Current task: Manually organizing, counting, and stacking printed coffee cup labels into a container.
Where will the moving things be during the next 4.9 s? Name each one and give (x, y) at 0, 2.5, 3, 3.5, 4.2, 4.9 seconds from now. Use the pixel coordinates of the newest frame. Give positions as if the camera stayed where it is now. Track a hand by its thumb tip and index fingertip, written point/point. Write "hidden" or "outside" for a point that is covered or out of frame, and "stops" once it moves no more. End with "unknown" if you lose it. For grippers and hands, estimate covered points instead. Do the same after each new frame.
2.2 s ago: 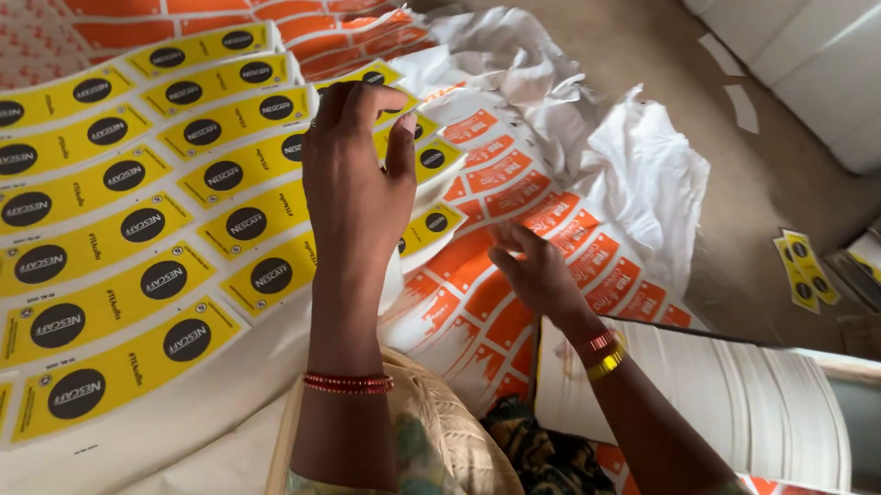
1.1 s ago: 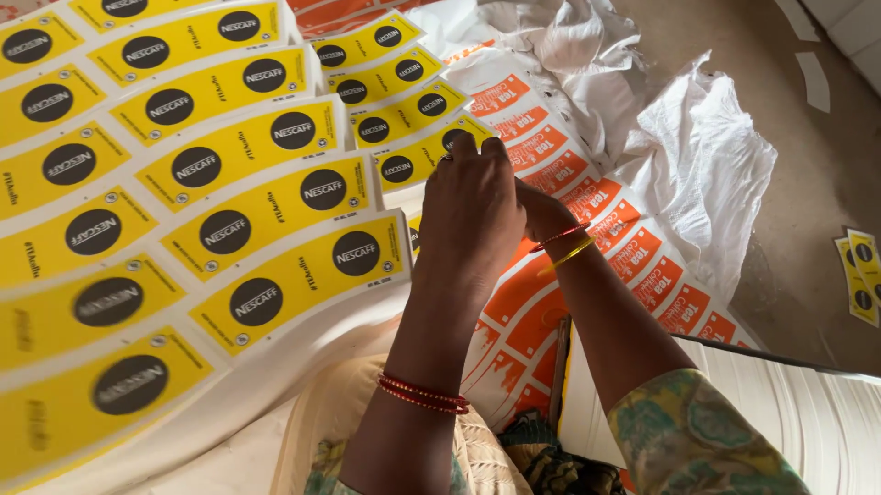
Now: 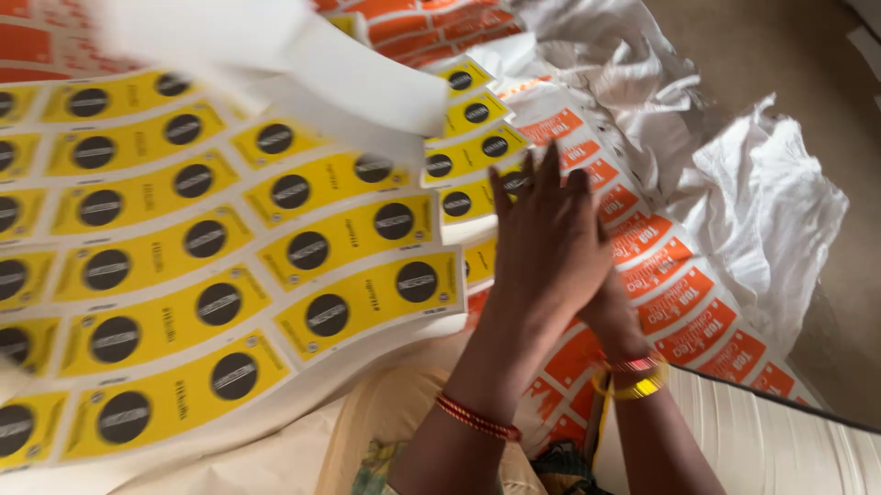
bunch of loose yellow Nescaff labels: hidden outside (485, 40) (555, 164) hidden outside

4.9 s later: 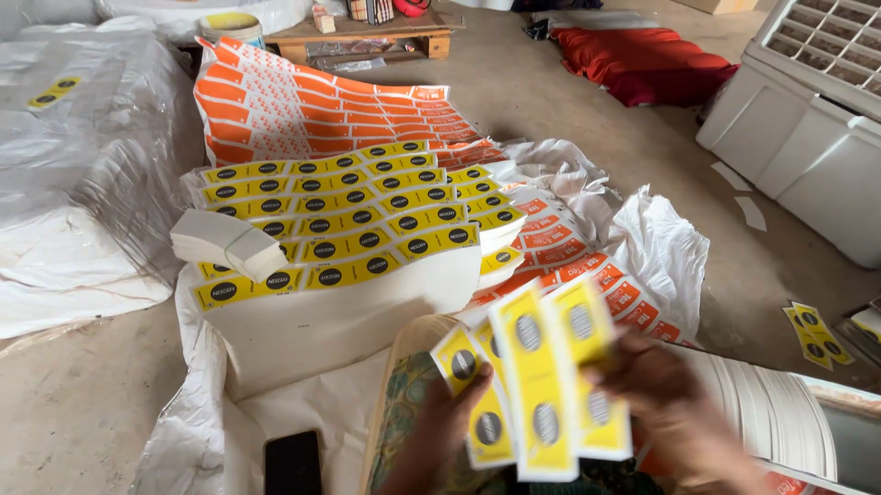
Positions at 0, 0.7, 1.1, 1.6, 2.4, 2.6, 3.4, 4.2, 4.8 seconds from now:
bunch of loose yellow Nescaff labels: (537, 378) (536, 412) (518, 407) (489, 401) (449, 392) (461, 393) (867, 415) hidden hidden
left hand: (492, 379)/(493, 372) (515, 387)/(523, 390) (475, 386)/(495, 376) (436, 380)/(421, 358) (441, 375)/(434, 372) (424, 375)/(421, 363) (378, 399)/(383, 393) (454, 260)/(447, 258) (508, 183)/(509, 174)
right hand: (605, 386)/(600, 364) (566, 393)/(563, 396) (531, 401)/(526, 385) (480, 419)/(462, 377) (484, 409)/(482, 368) (520, 395)/(513, 376) (875, 449)/(880, 448) (857, 459)/(853, 465) (790, 386)/(796, 376)

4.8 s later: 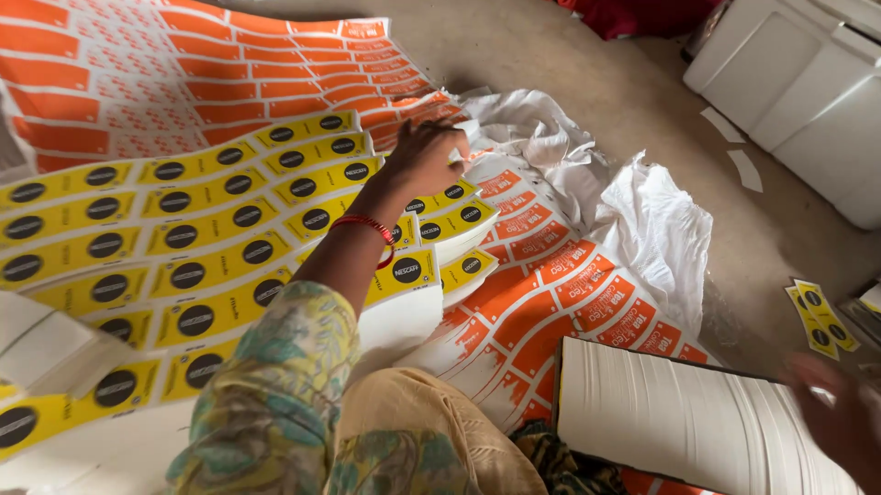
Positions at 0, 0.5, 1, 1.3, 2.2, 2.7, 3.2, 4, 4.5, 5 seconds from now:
small stack of yellow Nescaff labels: hidden (448, 200) (449, 198) (452, 194) (445, 195) (432, 180) (561, 172) (512, 217) stops
small stack of yellow Nescaff labels: hidden hidden hidden hidden hidden hidden (441, 217) (441, 217) (431, 200) (414, 175)
left hand: (460, 165)/(461, 152) (465, 143)/(460, 133) (438, 158)/(442, 154) (437, 161)/(439, 159) (441, 154)/(447, 154) (435, 172)/(442, 159) (433, 165)/(433, 165) (429, 145)/(431, 144) (432, 155)/(436, 158) (421, 153)/(422, 150)
right hand: (785, 379)/(790, 366) (493, 202)/(501, 187) (467, 174)/(474, 193) (457, 174)/(470, 187) (459, 172)/(467, 192) (440, 178)/(454, 174) (614, 183)/(618, 188) (469, 170)/(472, 172) (451, 186)/(464, 204) (457, 208)/(455, 206)

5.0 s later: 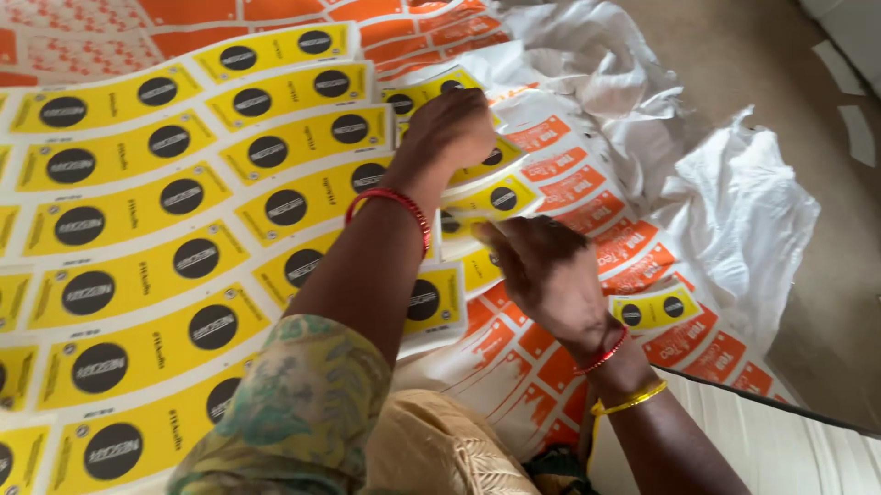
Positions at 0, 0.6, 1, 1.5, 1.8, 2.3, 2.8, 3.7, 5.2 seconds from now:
small stack of yellow Nescaff labels: (471, 227) (656, 315) (647, 293) (647, 293) (647, 293) (647, 293) (647, 293) (647, 293) hidden
small stack of yellow Nescaff labels: hidden (483, 213) (483, 213) (480, 204) (482, 209) (479, 211) (480, 201) (482, 220) (629, 294)
left hand: (471, 130)/(472, 124) (479, 129)/(478, 131) (488, 128)/(480, 126) (483, 130)/(483, 123) (483, 115)/(487, 113) (486, 115)/(483, 110) (485, 131)/(486, 123) (478, 168)/(476, 120) (486, 180)/(472, 123)
right hand: (519, 238)/(516, 233) (691, 297)/(690, 307) (556, 208)/(561, 195) (501, 182)/(509, 195) (500, 180)/(523, 188) (499, 185)/(517, 190) (502, 175)/(512, 184) (494, 229)/(492, 212) (515, 205)/(535, 197)

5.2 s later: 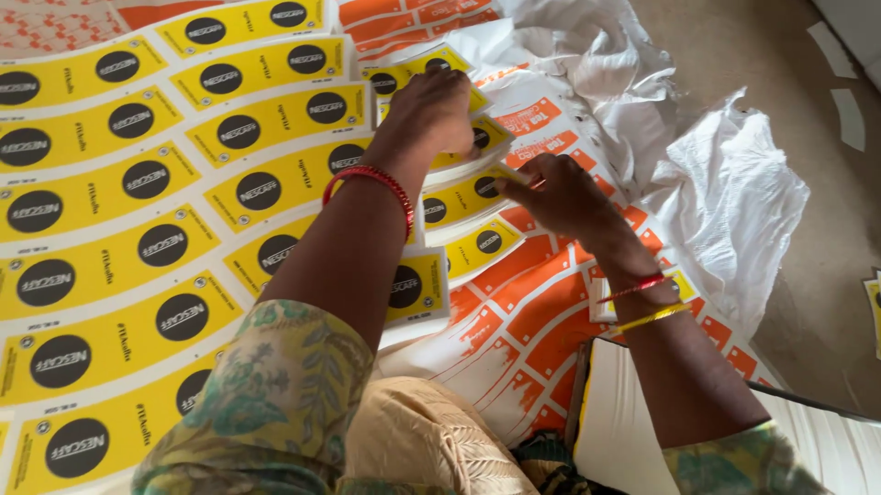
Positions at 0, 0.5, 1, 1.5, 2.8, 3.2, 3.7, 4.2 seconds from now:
small stack of yellow Nescaff labels: (463, 198) (468, 191) (469, 200) (666, 271) (641, 283) stops
left hand: (471, 159)/(457, 95) (478, 158)/(464, 105) (460, 129)/(458, 97) (445, 119)/(443, 102) (484, 137)/(458, 93) (480, 133)/(450, 91) (471, 147)/(447, 66) (458, 149)/(444, 72)
right hand: (501, 187)/(522, 178) (488, 165)/(496, 184) (473, 195)/(496, 200) (712, 260)/(701, 266) (483, 169)/(494, 179) (473, 176)/(499, 185) (472, 170)/(494, 182) (458, 205)/(475, 197)

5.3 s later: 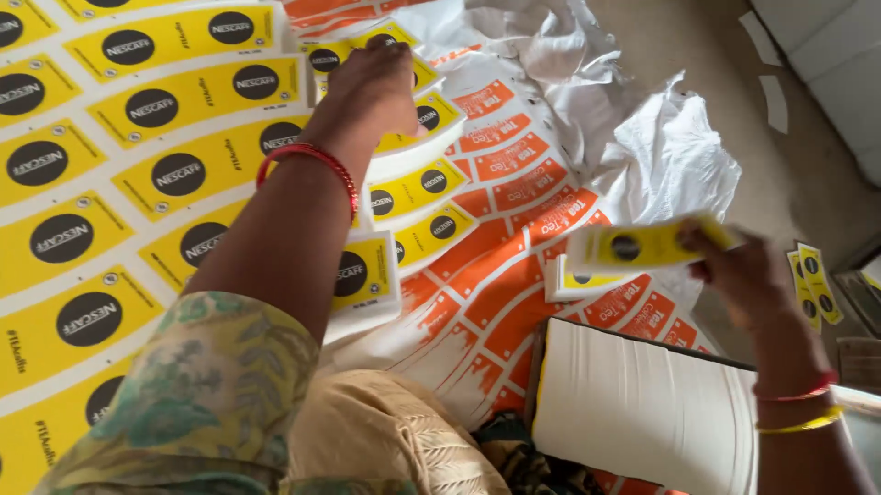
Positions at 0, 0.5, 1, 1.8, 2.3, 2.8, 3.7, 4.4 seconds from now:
small stack of yellow Nescaff labels: (650, 245) (624, 270) (624, 270) (624, 270) (624, 270) (624, 270) hidden hidden
small stack of yellow Nescaff labels: (409, 191) (409, 191) (415, 187) (416, 186) (416, 186) (436, 202) (614, 264) (614, 264)
left hand: (417, 136)/(402, 74) (426, 139)/(411, 83) (434, 147)/(410, 62) (434, 149)/(407, 60) (439, 141)/(412, 72) (441, 113)/(420, 49) (434, 129)/(406, 74) (427, 136)/(403, 62)
right hand: (690, 233)/(691, 235) (584, 226)/(617, 195) (450, 173)/(474, 176) (441, 164)/(454, 181) (430, 172)/(456, 174) (477, 204)/(478, 200) (594, 224)/(617, 202) (432, 171)/(441, 188)

